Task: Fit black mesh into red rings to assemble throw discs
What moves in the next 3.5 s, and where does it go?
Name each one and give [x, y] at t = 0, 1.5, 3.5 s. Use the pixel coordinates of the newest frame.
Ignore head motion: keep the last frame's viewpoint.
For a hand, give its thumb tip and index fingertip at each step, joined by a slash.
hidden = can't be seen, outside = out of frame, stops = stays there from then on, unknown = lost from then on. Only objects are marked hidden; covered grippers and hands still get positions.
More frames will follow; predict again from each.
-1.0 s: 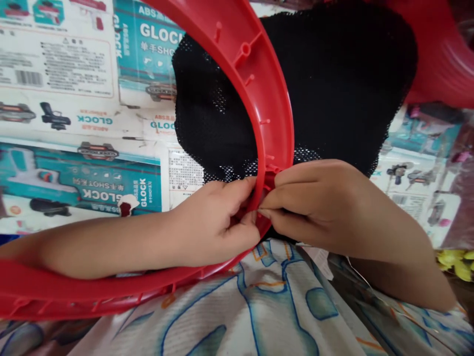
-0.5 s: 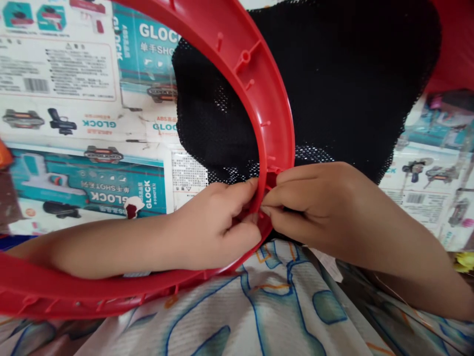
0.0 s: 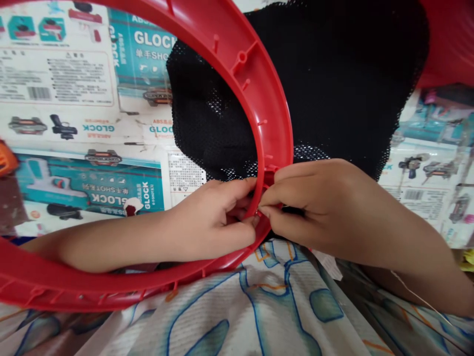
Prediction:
red plastic ring: [246, 61] [232, 60] [216, 80]
thin LED wire string: [415, 294] [366, 287] [292, 159]
left hand: [257, 221]/[275, 210] [255, 210]/[258, 186] [264, 196]/[253, 190]
right hand: [268, 199]/[284, 223] [259, 198]/[266, 209] unknown

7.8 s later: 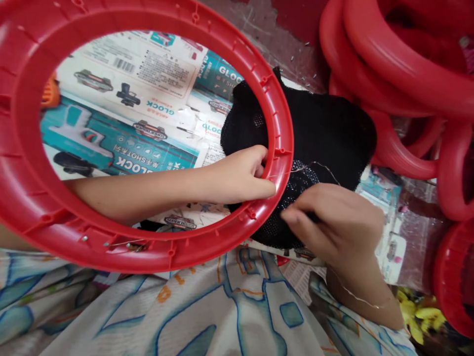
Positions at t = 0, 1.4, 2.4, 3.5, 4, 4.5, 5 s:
red plastic ring: [248, 64] [269, 73] [277, 72] [283, 77] [277, 94] [290, 87] [280, 89]
thin LED wire string: [320, 165] [366, 164] [350, 175] [355, 193] [354, 178] [356, 182] [345, 186]
left hand: [274, 189]/[276, 174] [271, 227]/[278, 210] [278, 223]/[284, 200] [289, 214]/[292, 209] [285, 240]/[286, 232] [295, 240]/[298, 217] [291, 209]/[297, 189]
right hand: [275, 216]/[289, 216] [286, 175]/[289, 176] [296, 179]/[295, 179] [299, 184]/[298, 183] [299, 179]/[294, 177] [312, 176]/[312, 176] [305, 172]/[307, 167]

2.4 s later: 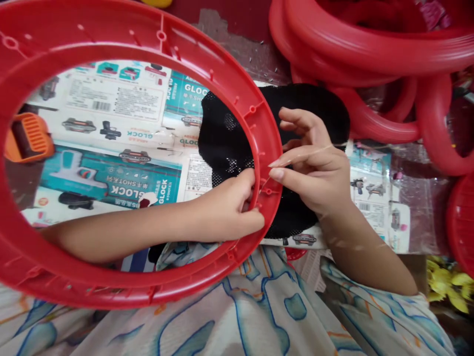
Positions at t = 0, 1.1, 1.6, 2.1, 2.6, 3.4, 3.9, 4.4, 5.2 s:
red plastic ring: [222, 77] [227, 81] [227, 97] [233, 89] [227, 92] [223, 94] [241, 76] [241, 72] [227, 92]
thin LED wire string: [315, 153] [320, 169] [317, 156] [317, 158] [312, 165] [306, 214] [313, 211] [310, 230] [305, 187]
left hand: [264, 213]/[268, 190] [271, 202]/[274, 197] [271, 227]/[271, 219] [279, 225]/[280, 203] [272, 197]/[276, 177] [270, 225]/[275, 201] [294, 212]/[293, 190] [276, 233]/[279, 217] [270, 232]/[274, 200]
right hand: [266, 168]/[265, 168] [267, 172]/[266, 172] [266, 168]/[265, 167] [276, 162]/[276, 162] [270, 159]/[269, 155] [261, 200]/[258, 198] [278, 202]/[273, 191] [272, 212]/[271, 203] [270, 181]/[269, 182]

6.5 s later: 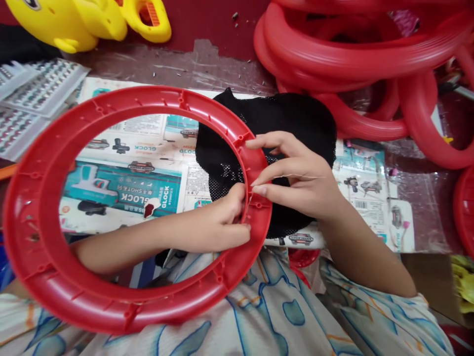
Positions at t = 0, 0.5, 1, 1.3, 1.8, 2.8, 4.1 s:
red plastic ring: [218, 117] [216, 105] [225, 98] [226, 95] [227, 98] [223, 111] [232, 116]
thin LED wire string: [293, 177] [294, 171] [304, 170] [301, 173] [307, 180] [294, 183] [302, 163]
left hand: [252, 229]/[254, 209] [273, 224]/[271, 203] [275, 208]/[276, 205] [281, 193]/[279, 189] [275, 204]/[276, 193] [264, 211]/[270, 196] [280, 222]/[276, 212]
right hand: [254, 189]/[252, 188] [257, 178]/[257, 180] [261, 176]/[262, 177] [264, 177]/[263, 178] [260, 188]/[263, 185] [260, 184]/[260, 183] [261, 179]/[263, 176]

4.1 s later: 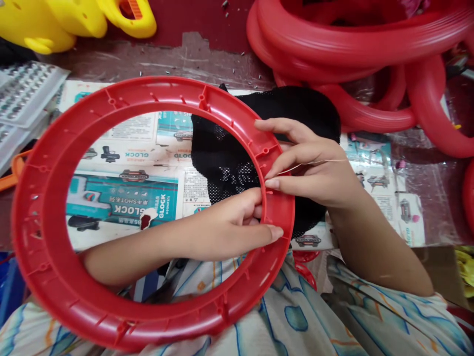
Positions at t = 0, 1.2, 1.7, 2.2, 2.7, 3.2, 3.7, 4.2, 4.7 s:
red plastic ring: [230, 114] [227, 107] [231, 107] [229, 111] [231, 115] [233, 111] [230, 100] [218, 120] [214, 129]
thin LED wire string: [311, 164] [310, 165] [310, 162] [317, 163] [322, 171] [320, 163] [320, 175] [331, 231] [302, 218]
left hand: [289, 230]/[284, 218] [274, 243]/[266, 228] [291, 224]/[281, 217] [277, 223]/[273, 222] [276, 231]/[275, 228] [289, 194]/[285, 183] [283, 206]/[287, 194] [268, 224]/[268, 211] [262, 226]/[266, 217]
right hand: [266, 183]/[267, 180] [264, 186]/[266, 185] [266, 185]/[269, 185] [267, 182]/[267, 181] [263, 169]/[266, 174] [266, 164]/[269, 169] [270, 191]/[275, 184] [255, 202]/[259, 204] [248, 208]/[254, 208]

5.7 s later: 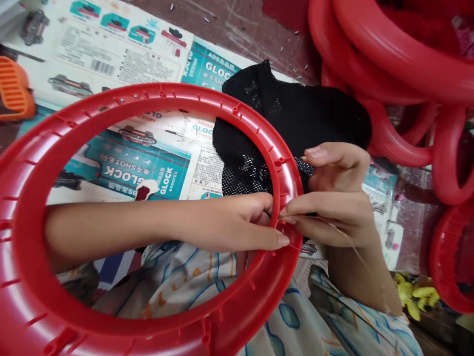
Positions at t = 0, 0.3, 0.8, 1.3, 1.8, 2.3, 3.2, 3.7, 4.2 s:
red plastic ring: [244, 119] [249, 118] [251, 116] [258, 100] [271, 92] [265, 99] [270, 100] [258, 115] [272, 116]
thin LED wire string: [330, 225] [327, 229] [319, 196] [317, 195] [327, 195] [338, 181] [335, 179] [331, 179] [333, 187]
left hand: [294, 243]/[288, 233] [293, 231]/[284, 226] [269, 216]/[268, 215] [268, 228]/[263, 223] [293, 229]/[281, 221] [281, 221]/[289, 205] [295, 211]/[287, 213] [281, 213]/[277, 216] [294, 209]/[287, 195]
right hand: [285, 215]/[279, 212] [280, 214]/[276, 211] [276, 192]/[276, 193] [272, 189]/[276, 189] [279, 189]/[285, 192] [286, 186]/[289, 184] [288, 178]/[288, 181] [275, 178]/[281, 180] [285, 182]/[291, 188]

